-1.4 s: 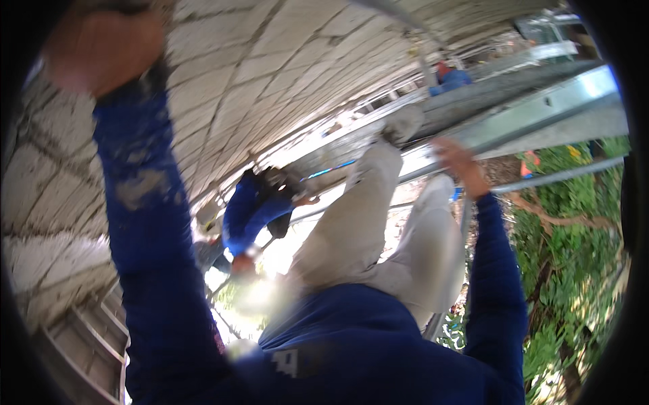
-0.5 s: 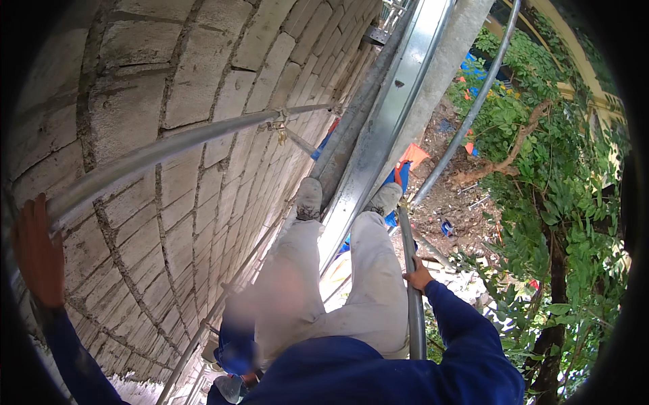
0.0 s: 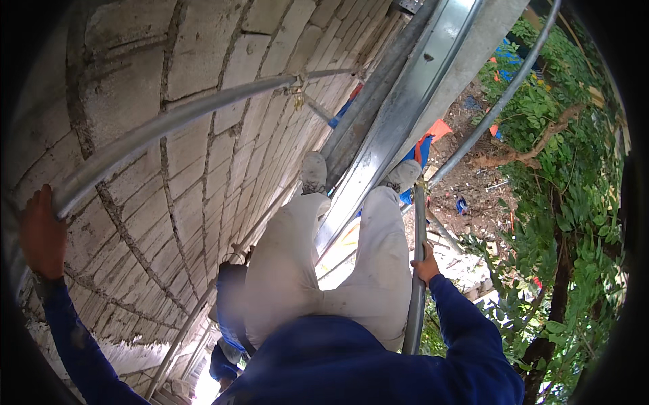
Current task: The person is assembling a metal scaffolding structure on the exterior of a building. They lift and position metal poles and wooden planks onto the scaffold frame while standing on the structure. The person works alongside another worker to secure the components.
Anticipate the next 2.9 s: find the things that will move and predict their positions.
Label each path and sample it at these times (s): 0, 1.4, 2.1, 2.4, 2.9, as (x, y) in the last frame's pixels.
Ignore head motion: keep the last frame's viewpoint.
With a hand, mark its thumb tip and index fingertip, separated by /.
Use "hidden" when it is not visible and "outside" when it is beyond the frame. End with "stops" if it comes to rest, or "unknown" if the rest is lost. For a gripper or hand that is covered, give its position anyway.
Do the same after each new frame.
long galvanized metal channel plank: (400, 113) (400, 113) (400, 113) (410, 78) (382, 133)
left hand: (44, 220)/(41, 188) (48, 232)/(46, 204) unknown
right hand: (410, 264)/(424, 243) (415, 262)/(427, 245) (417, 114)/(432, 111) (420, 105)/(432, 107) (435, 110)/(438, 106)

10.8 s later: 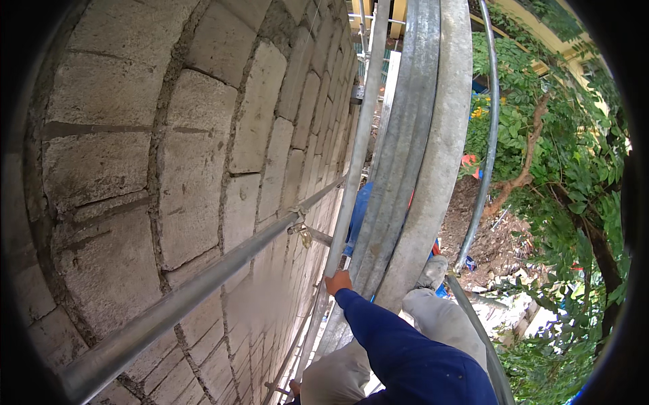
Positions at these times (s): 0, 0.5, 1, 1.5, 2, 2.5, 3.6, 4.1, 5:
long galvanized metal channel plank: (351, 190) (350, 184) (358, 149) (358, 149) (358, 149) (358, 149) (358, 149) (336, 152) (326, 163)
right hand: (323, 276)/(338, 270) (321, 262)/(332, 262) (418, 256)/(421, 256) (437, 280)/(439, 283) (424, 248)/(423, 249) (434, 225)/(435, 227) (397, 84)/(400, 84) (366, 66)/(356, 57) (364, 66)/(366, 61)

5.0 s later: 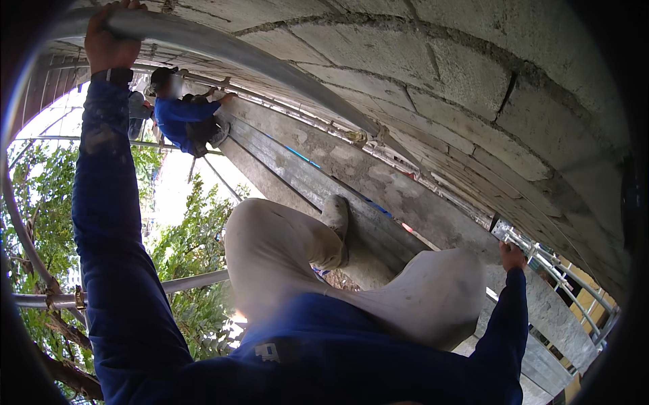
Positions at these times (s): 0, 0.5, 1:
long galvanized metal channel plank: (385, 186) (377, 188) (343, 168)
left hand: (100, 19)/(111, 10) (106, 17)/(116, 9) outside
right hand: (502, 244)/(508, 248) (500, 249)/(507, 248) (495, 232)/(500, 224)

